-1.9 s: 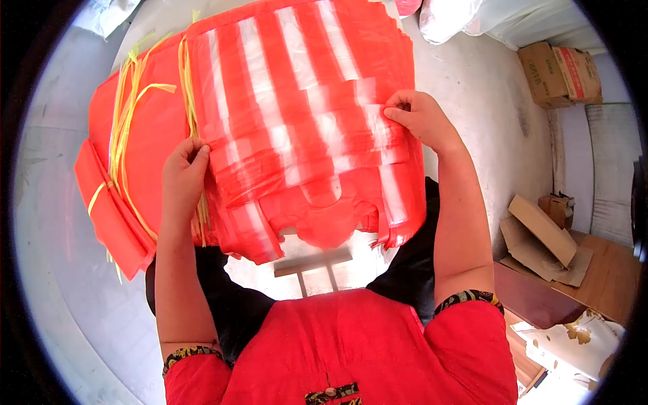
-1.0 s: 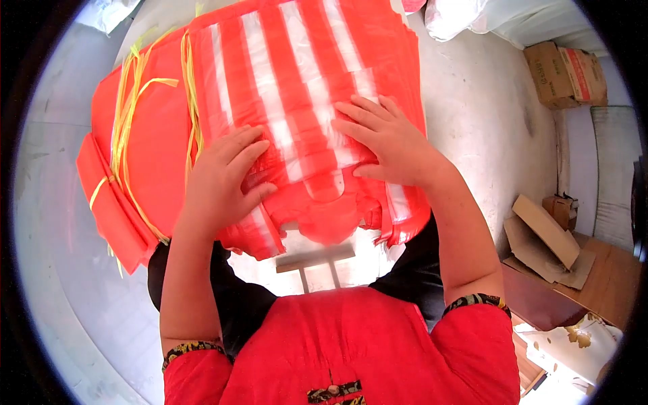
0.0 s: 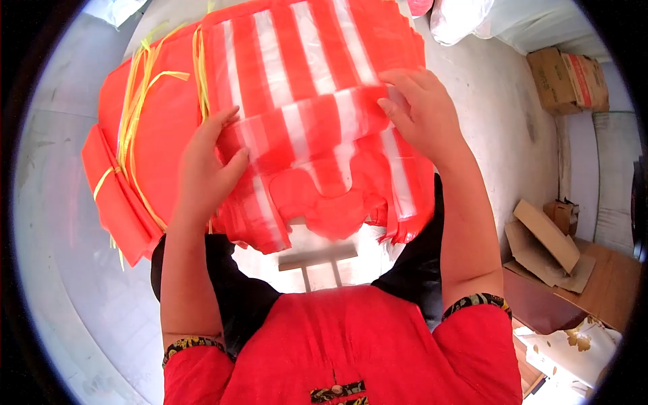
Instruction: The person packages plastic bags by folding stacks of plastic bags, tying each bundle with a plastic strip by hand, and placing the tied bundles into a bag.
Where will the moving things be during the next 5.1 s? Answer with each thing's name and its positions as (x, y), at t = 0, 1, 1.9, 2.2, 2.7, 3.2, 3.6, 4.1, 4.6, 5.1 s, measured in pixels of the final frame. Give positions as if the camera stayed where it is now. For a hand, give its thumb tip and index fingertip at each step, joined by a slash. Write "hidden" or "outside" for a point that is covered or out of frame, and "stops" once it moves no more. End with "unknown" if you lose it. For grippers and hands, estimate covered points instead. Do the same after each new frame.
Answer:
folded bundle of red and white striped plastic bags: (309, 128) (318, 115) (316, 129) (320, 123) (318, 125) (321, 113) (327, 113) (317, 131) (316, 124) (323, 128)
left hand: (243, 151)/(237, 113) (276, 152)/(285, 113) (279, 155)/(290, 119) (281, 170)/(290, 122) (280, 150)/(297, 112) (278, 162)/(301, 135) (295, 175)/(303, 137) (301, 230)/(320, 209) (147, 170)/(137, 165) (192, 128)/(219, 119)
right hand: (390, 105)/(384, 78) (360, 121)/(341, 95) (330, 150)/(308, 115) (339, 146)/(317, 112) (329, 130)/(310, 111) (388, 95)/(364, 74) (352, 134)/(352, 94) (323, 127)/(344, 61) (323, 128)/(350, 70) (322, 121)/(328, 84)

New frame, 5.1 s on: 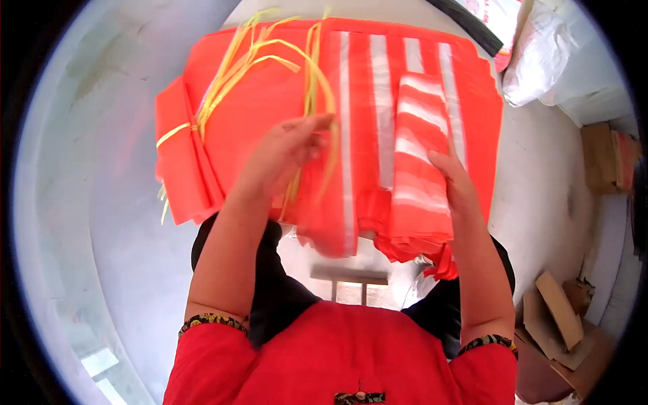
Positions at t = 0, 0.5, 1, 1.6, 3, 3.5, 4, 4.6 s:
folded bundle of red and white striped plastic bags: (421, 160) (426, 174) (420, 172) (426, 174) (427, 181) (427, 182) (427, 182) (416, 182)
yellow plastic tie strip: (322, 79) (381, 122) (380, 136) (449, 157) (421, 159) (415, 167) stops
left hand: (309, 118)/(331, 119) (413, 145)/(401, 132) (409, 172)/(402, 131) (395, 170)/(389, 143) (410, 162)/(406, 160) (407, 161)/(401, 162) (393, 158)/(374, 160) (388, 161)/(376, 164)
right hand: (428, 155)/(430, 123) (434, 168)/(443, 127) (451, 176)/(447, 159) (466, 163)/(445, 167) (426, 167)/(426, 157) (422, 171)/(418, 169) (438, 165)/(432, 157) (410, 170)/(417, 175)

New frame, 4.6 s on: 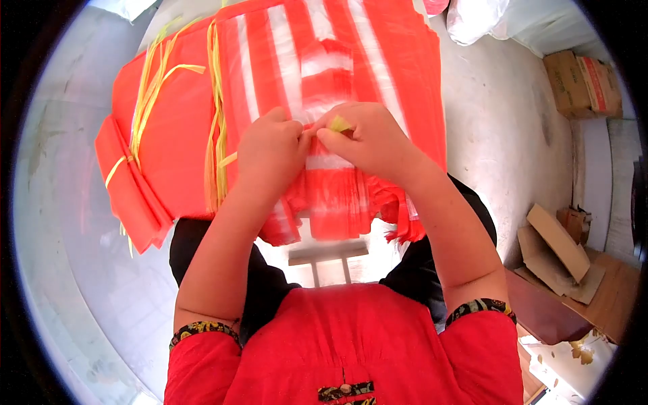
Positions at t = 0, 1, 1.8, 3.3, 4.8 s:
folded bundle of red and white striped plastic bags: (333, 147) (335, 147) (335, 147) (341, 156) (348, 183)
yellow plastic tie strip: (334, 126) (321, 125) (324, 129) (347, 146) (360, 178)
left hand: (305, 132)/(293, 139) (316, 127)/(313, 130) (314, 129)/(313, 136) (338, 168)/(339, 143) (321, 194)/(335, 155)
right hand: (323, 135)/(335, 138) (324, 131)/(324, 120) (332, 131)/(325, 121) (363, 139)/(356, 121) (366, 151)/(385, 144)

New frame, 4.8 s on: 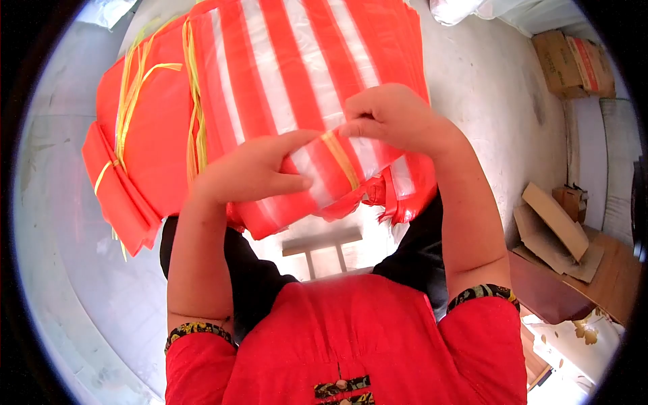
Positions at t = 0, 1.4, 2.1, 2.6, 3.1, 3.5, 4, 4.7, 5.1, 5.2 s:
folded bundle of red and white striped plastic bags: (329, 165) (325, 116) (322, 114) (331, 135) (322, 139) (341, 171) (358, 210) (561, 257) (439, 216) (441, 215)
yellow plastic tie strip: (341, 159) (331, 114) (331, 114) (339, 137) (336, 144) (346, 169) (368, 224) (577, 245) (433, 225) (436, 221)
left hand: (301, 179)/(314, 138) (286, 149)/(277, 94) (264, 124)/(277, 101) (262, 134)/(284, 107) (276, 161)/(284, 118) (308, 162)/(320, 142) (327, 202)/(340, 197) (293, 136)/(300, 100) stops
right hand: (345, 131)/(365, 122) (369, 134)/(374, 73) (352, 126)/(342, 91) (349, 135)/(345, 114) (352, 175)/(325, 122) (371, 196)/(349, 139) (405, 257)/(363, 215) (563, 282)/(572, 263) (421, 245)/(427, 238) (423, 242)/(429, 236)

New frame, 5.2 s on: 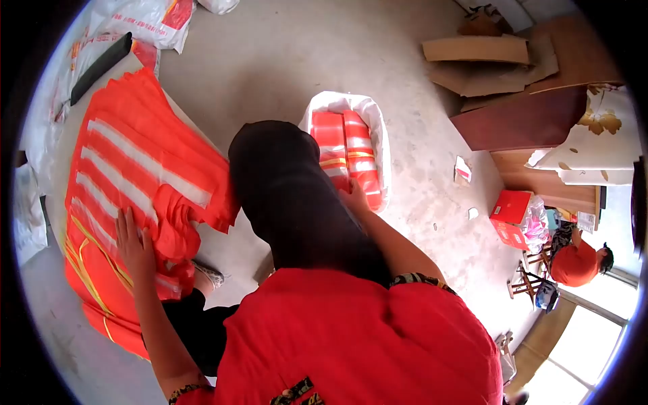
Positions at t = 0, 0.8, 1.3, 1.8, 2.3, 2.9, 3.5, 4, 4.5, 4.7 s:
folded bundle of red and white striped plastic bags: (330, 154) (329, 125) hidden hidden hidden hidden hidden hidden hidden hidden
flat stack of red and white striped plastic bags: (137, 175) (137, 175) (137, 175) (137, 175) (137, 175) (137, 182) (135, 185) (128, 182) stops
left hand: (140, 228)/(127, 208) (131, 234)/(118, 216) (123, 235)/(106, 220) (114, 230)/(98, 218) (113, 231)/(97, 221) (137, 237)/(127, 220) (131, 228)/(130, 220) (97, 261)/(99, 254) (108, 267)/(107, 263) (117, 273)/(109, 266)
right hand: (336, 189)/(340, 178) (330, 160)/(332, 151) (146, 169)/(127, 151) (137, 192)/(121, 182) (153, 220)/(145, 223) (151, 220)/(143, 224) (131, 223)/(120, 216) (121, 205)/(122, 201) (117, 202)/(116, 200) (117, 206)/(117, 204)

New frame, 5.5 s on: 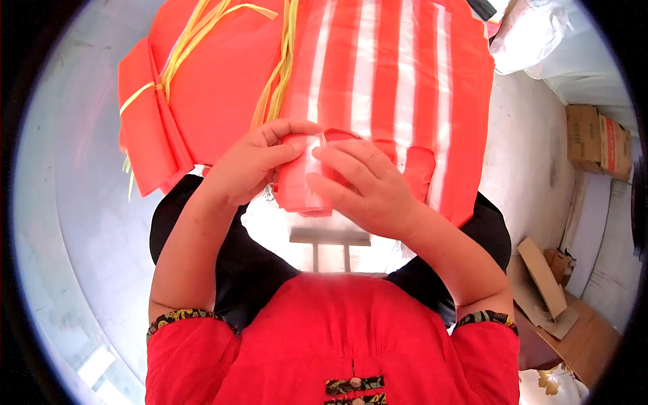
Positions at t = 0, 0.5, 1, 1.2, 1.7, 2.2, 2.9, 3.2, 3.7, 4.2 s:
flat stack of red and white striped plastic bags: (383, 86) (392, 84) (389, 75) (388, 77) (389, 80) (391, 83) (397, 79) (395, 70) (398, 71) (401, 84)
left hand: (302, 142)/(316, 132) (306, 114)/(315, 105) (329, 102)/(326, 92) (336, 103)/(330, 96) (371, 127)/(387, 116) (375, 133)/(393, 126) (379, 128)/(393, 117) (384, 114)/(390, 111) (385, 112)/(390, 110) (371, 134)/(387, 131)
right hand: (332, 192)/(318, 179) (335, 189)/(324, 181) (406, 118)/(402, 94) (406, 119)/(401, 108) (402, 122)/(400, 108) (411, 157)/(405, 145) (467, 107)/(459, 98) (477, 117)/(477, 103) (474, 121)/(477, 104) (461, 196)/(450, 177)

